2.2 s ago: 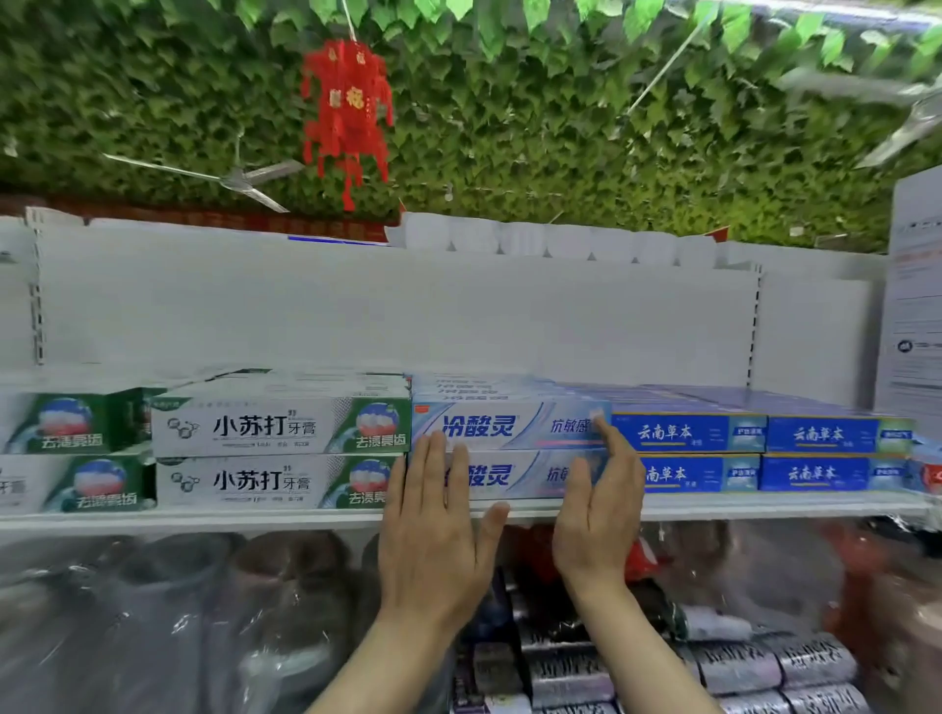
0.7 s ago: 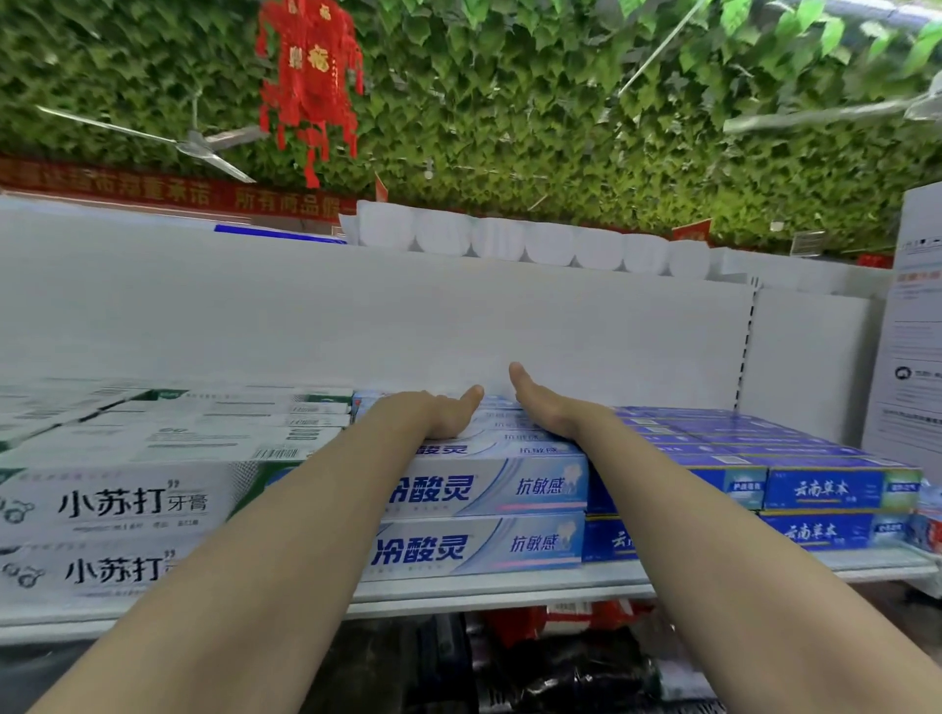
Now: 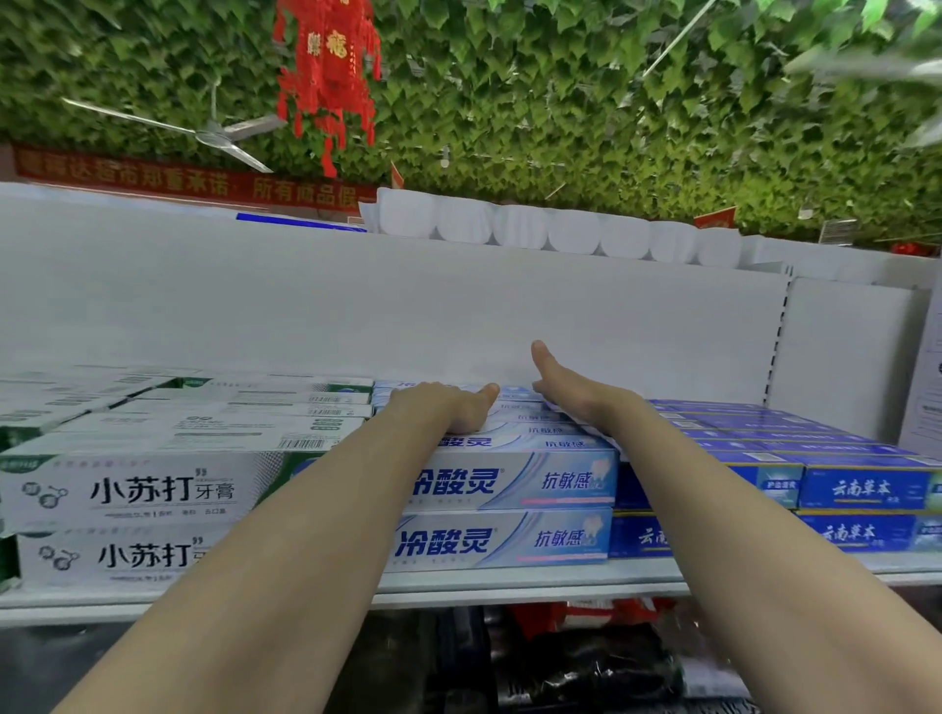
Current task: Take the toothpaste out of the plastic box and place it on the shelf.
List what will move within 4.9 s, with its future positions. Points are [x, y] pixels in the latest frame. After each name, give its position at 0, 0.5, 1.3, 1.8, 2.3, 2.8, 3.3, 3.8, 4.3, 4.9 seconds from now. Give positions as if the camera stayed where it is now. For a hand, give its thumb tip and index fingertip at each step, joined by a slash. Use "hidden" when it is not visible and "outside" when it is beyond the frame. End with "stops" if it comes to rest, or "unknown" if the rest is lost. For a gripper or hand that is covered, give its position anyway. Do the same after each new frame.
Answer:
left hand: [494, 387]/[450, 388] [483, 397]/[453, 383] [521, 399]/[467, 395] [517, 396]/[465, 391] [524, 438]/[481, 424] [492, 537]/[461, 505] [169, 576]/[198, 504] [68, 583]/[129, 507] [89, 538]/[148, 477] [143, 490]/[193, 434]
right hand: [529, 339]/[538, 372] [542, 349]/[547, 387] [545, 354]/[544, 395] [535, 356]/[546, 389] [597, 441]/[577, 404] [534, 540]/[533, 492] [341, 578]/[346, 508] [185, 567]/[250, 505] [214, 543]/[255, 496] [243, 531]/[276, 467]

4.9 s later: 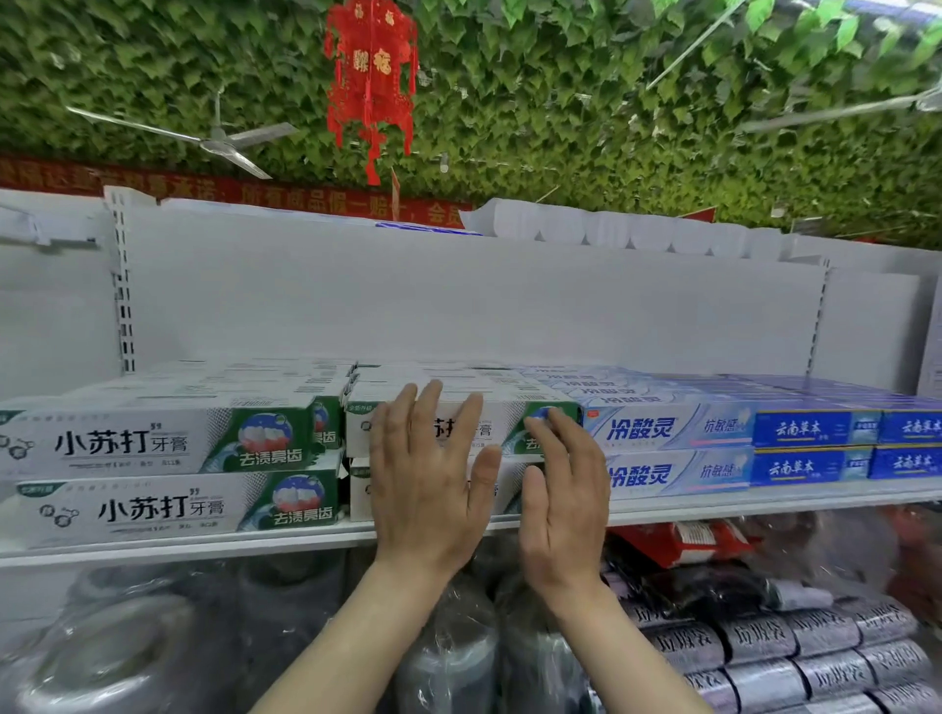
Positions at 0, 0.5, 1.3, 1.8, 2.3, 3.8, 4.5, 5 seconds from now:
left hand: [485, 429]/[465, 396] [491, 406]/[462, 398] [491, 448]/[462, 422] [524, 356]/[507, 339] [553, 391]/[519, 381] [555, 419]/[488, 403] [543, 378]/[489, 392] [545, 382]/[478, 406]
right hand: [538, 461]/[534, 418] [532, 466]/[532, 423] [542, 462]/[536, 425] [560, 414]/[574, 382] [556, 373]/[540, 382] [540, 296]/[530, 349] [533, 316]/[530, 366] [528, 301]/[518, 366]

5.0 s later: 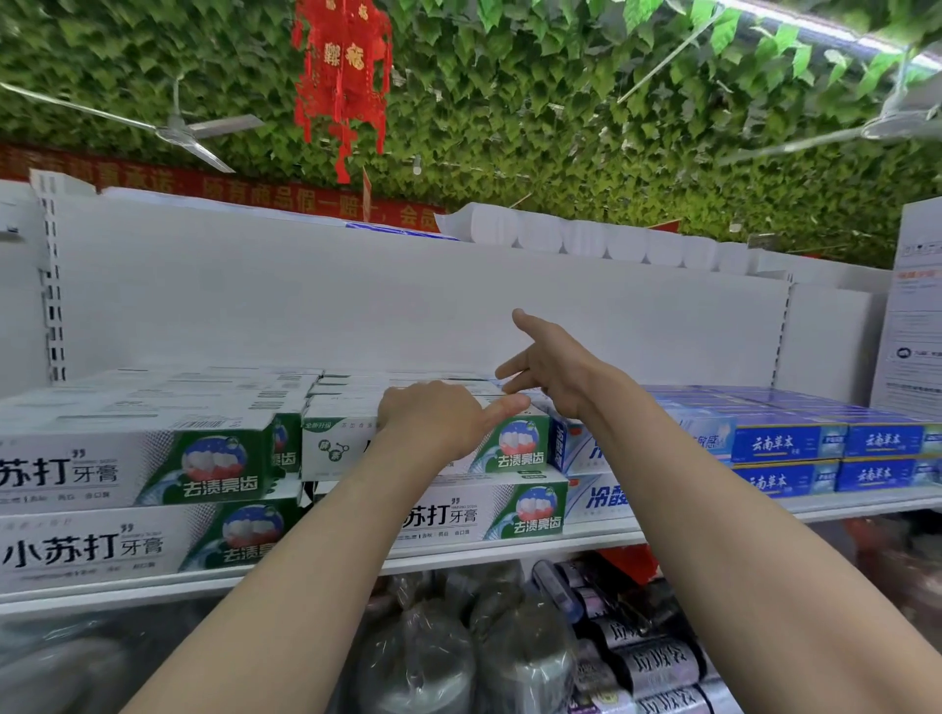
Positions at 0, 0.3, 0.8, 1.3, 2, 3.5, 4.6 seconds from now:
white and green toothpaste box: [91, 470] [91, 470] [91, 470] [91, 470] [91, 470] [65, 481] [82, 468]
left hand: [528, 398]/[456, 422] [527, 397]/[452, 436] [422, 435]/[402, 414] [413, 470]/[377, 456] [428, 449]/[387, 456] [102, 578]/[90, 472] outside
right hand: [510, 312]/[498, 379] [523, 319]/[513, 360] [523, 433]/[495, 411] [478, 457]/[460, 443] [485, 447]/[461, 435] [304, 522]/[281, 474] [190, 511]/[252, 453]

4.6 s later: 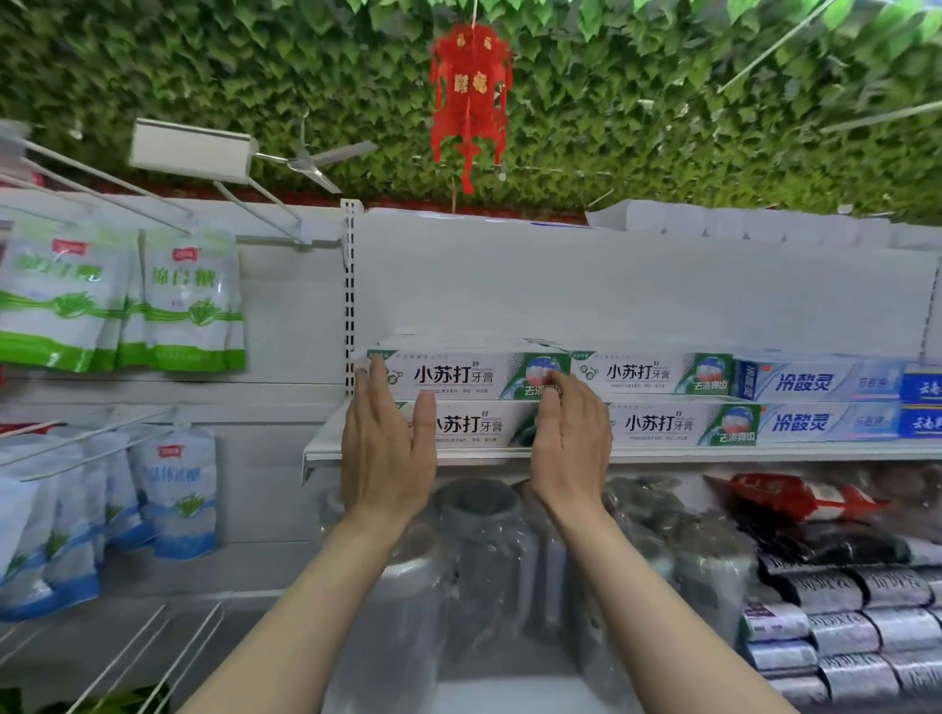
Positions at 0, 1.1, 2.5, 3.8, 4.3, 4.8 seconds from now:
left hand: [423, 395]/[374, 358] [467, 307]/[415, 338] [485, 325]/[444, 334] [490, 308]/[456, 325] [475, 285]/[453, 280] [469, 410]/[434, 390]
right hand: [556, 391]/[551, 372] [609, 295]/[573, 306] [567, 290]/[536, 313] [584, 287]/[548, 311] [605, 314]/[568, 304] [568, 398]/[557, 375]

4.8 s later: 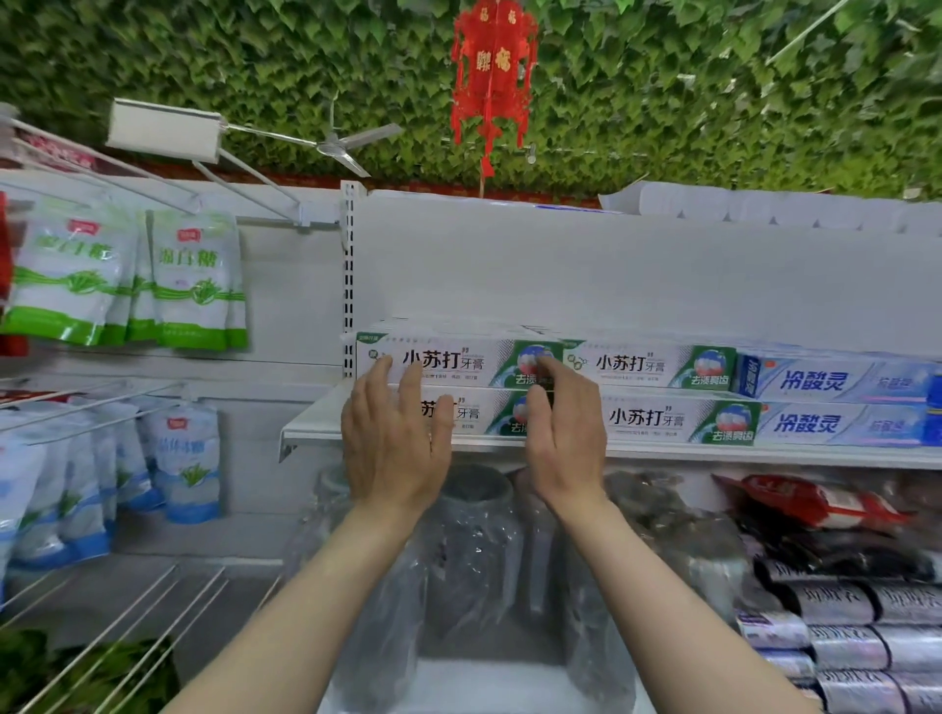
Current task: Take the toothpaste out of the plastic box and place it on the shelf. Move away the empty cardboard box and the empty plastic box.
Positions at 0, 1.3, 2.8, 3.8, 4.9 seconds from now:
white and green toothpaste box: [459, 362] [424, 368] hidden hidden hidden
left hand: [439, 395]/[411, 374] [439, 421]/[451, 437] outside outside outside
right hand: [541, 387]/[536, 363] [517, 431]/[558, 418] outside outside outside

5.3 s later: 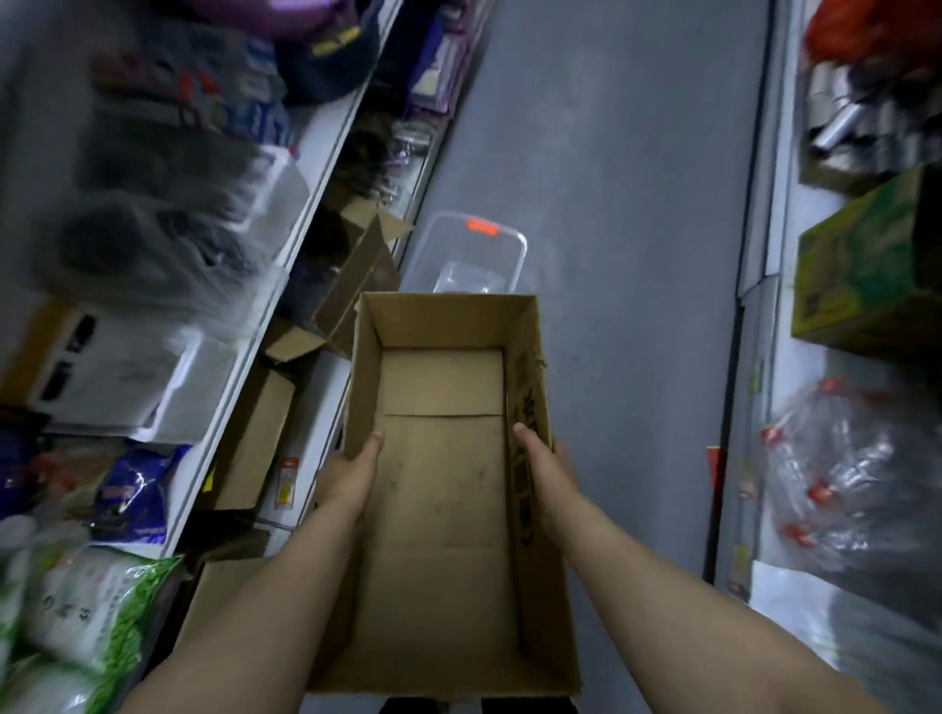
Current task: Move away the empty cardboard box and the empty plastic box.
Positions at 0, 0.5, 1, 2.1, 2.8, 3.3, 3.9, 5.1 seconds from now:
open brown cardboard box: [445, 486] [637, 201] outside outside outside outside outside outside
left hand: [377, 426]/[344, 450] [556, 94]/[504, 151] outside outside outside outside outside outside
right hand: [516, 418]/[545, 430] [768, 124]/[774, 161] outside outside outside outside outside outside

